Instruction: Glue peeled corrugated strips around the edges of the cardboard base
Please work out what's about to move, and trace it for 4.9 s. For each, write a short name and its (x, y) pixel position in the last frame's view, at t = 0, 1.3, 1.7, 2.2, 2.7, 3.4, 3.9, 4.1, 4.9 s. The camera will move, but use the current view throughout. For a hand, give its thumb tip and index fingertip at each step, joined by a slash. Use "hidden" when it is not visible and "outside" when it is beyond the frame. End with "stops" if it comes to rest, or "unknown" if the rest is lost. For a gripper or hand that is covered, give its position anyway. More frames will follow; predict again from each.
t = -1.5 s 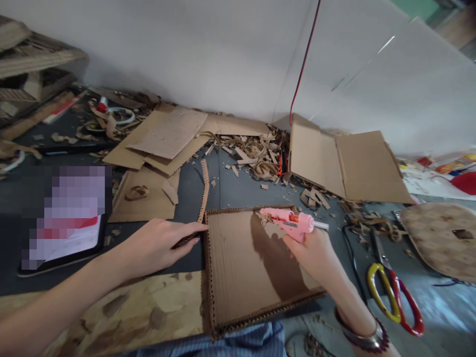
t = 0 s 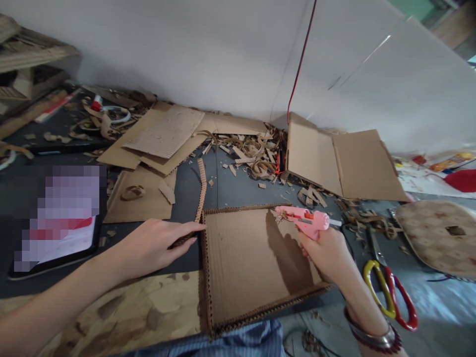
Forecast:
pink hot glue gun: (307, 220) (317, 220) (318, 220) (316, 221) (317, 220) (325, 222) (329, 219) (339, 219) (329, 223)
right hand: (300, 233)/(302, 244) (308, 229)/(313, 245) (306, 227)/(316, 241) (306, 228)/(317, 243) (305, 227)/(314, 238) (314, 232)/(323, 246) (315, 231)/(318, 244) (320, 230)/(322, 241) (315, 236)/(318, 249)

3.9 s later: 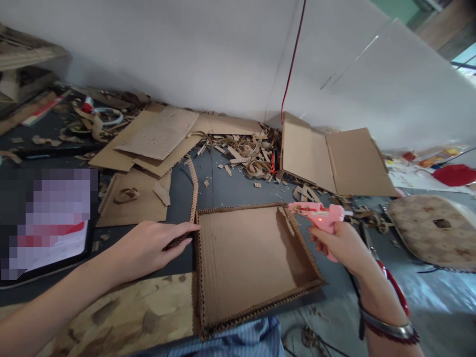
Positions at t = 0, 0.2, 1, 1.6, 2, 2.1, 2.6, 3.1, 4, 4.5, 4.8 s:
pink hot glue gun: (323, 216) (333, 216) (323, 220) (312, 233) (323, 244) (328, 243) (320, 200) (313, 200) (319, 199) stops
narrow corrugated strip: (196, 191) (195, 191) (189, 191) (189, 191) (189, 190) (189, 190) (188, 190) (198, 185) (233, 210) (236, 206) (237, 208)
left hand: (187, 240)/(199, 229) (186, 239)/(199, 229) (186, 236)/(194, 228) (186, 236)/(193, 227) (186, 236)/(193, 227) (186, 235)/(193, 227) (186, 235)/(193, 226) (176, 220)/(183, 205) (200, 216)/(197, 218) (202, 203)/(201, 205) (203, 207)/(204, 209)
right hand: (310, 229)/(312, 242) (314, 227)/(317, 238) (309, 234)/(313, 246) (306, 250)/(317, 269) (322, 264)/(334, 278) (324, 259)/(336, 273) (306, 204)/(300, 195) (314, 213)/(326, 212) (271, 214)/(260, 214) (272, 205)/(265, 207) (274, 207)/(269, 209)

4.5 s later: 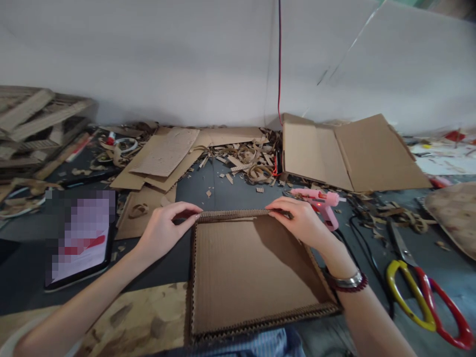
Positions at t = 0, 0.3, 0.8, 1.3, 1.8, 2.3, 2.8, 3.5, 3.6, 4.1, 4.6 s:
narrow corrugated strip: (234, 213) (236, 215) (236, 216) (235, 215) (235, 215) (234, 216) (236, 215) (237, 215) (237, 215) (237, 215) (251, 214)
left hand: (200, 213)/(201, 214) (202, 217)/(204, 218) (202, 219)/(200, 222) (201, 221)/(198, 225) (201, 221)/(197, 227) (202, 221)/(197, 225) (214, 220)/(213, 214) (226, 218)/(225, 214) (230, 217)/(231, 213) (230, 215)/(232, 220) (243, 213)/(243, 218)
right hand: (272, 210)/(266, 212) (275, 212)/(269, 214) (275, 212)/(272, 216) (273, 211)/(270, 216) (272, 211)/(269, 217) (272, 212)/(269, 218) stops

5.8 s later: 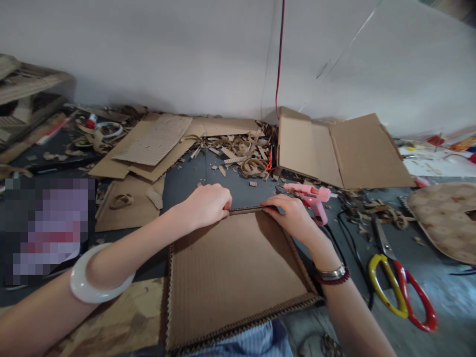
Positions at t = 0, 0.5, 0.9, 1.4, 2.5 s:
narrow corrugated strip: (234, 211) (223, 212) (222, 213) (222, 213) (227, 212)
left hand: (223, 211)/(225, 215) (209, 216)/(212, 217) (186, 213)/(194, 221) (177, 214)/(187, 221) (181, 217)/(183, 220)
right hand: (266, 207)/(260, 207) (271, 206)/(260, 207) (272, 206)/(260, 209) (271, 206)/(261, 209) (258, 326)/(257, 308)

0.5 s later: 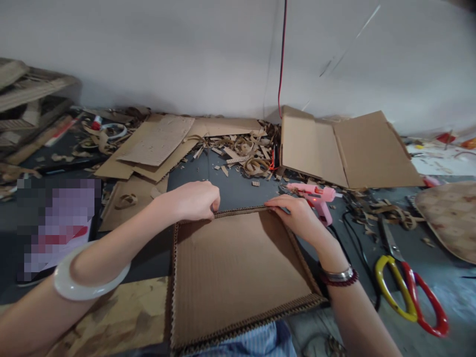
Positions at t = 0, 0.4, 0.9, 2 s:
left hand: (212, 216)/(215, 217) (189, 213)/(197, 220) (181, 214)/(190, 221) (184, 217)/(186, 219)
right hand: (274, 206)/(264, 207) (275, 206)/(263, 209) (274, 206)/(264, 209) (262, 326)/(261, 308)

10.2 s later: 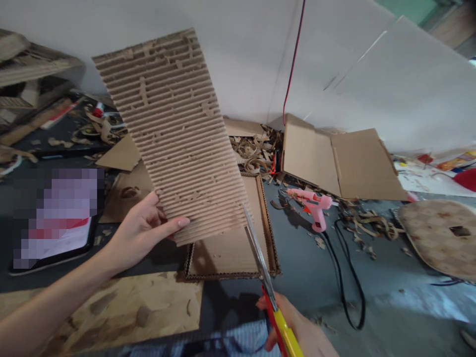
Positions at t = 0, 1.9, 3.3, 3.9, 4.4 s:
red and yellow scissors: hidden (269, 301) (253, 297) stops
peeled corrugated cardboard sheet: (175, 139) (196, 169) (175, 179) stops
left hand: (188, 219)/(186, 198) (192, 225)/(191, 205) (182, 215)/(181, 207) stops

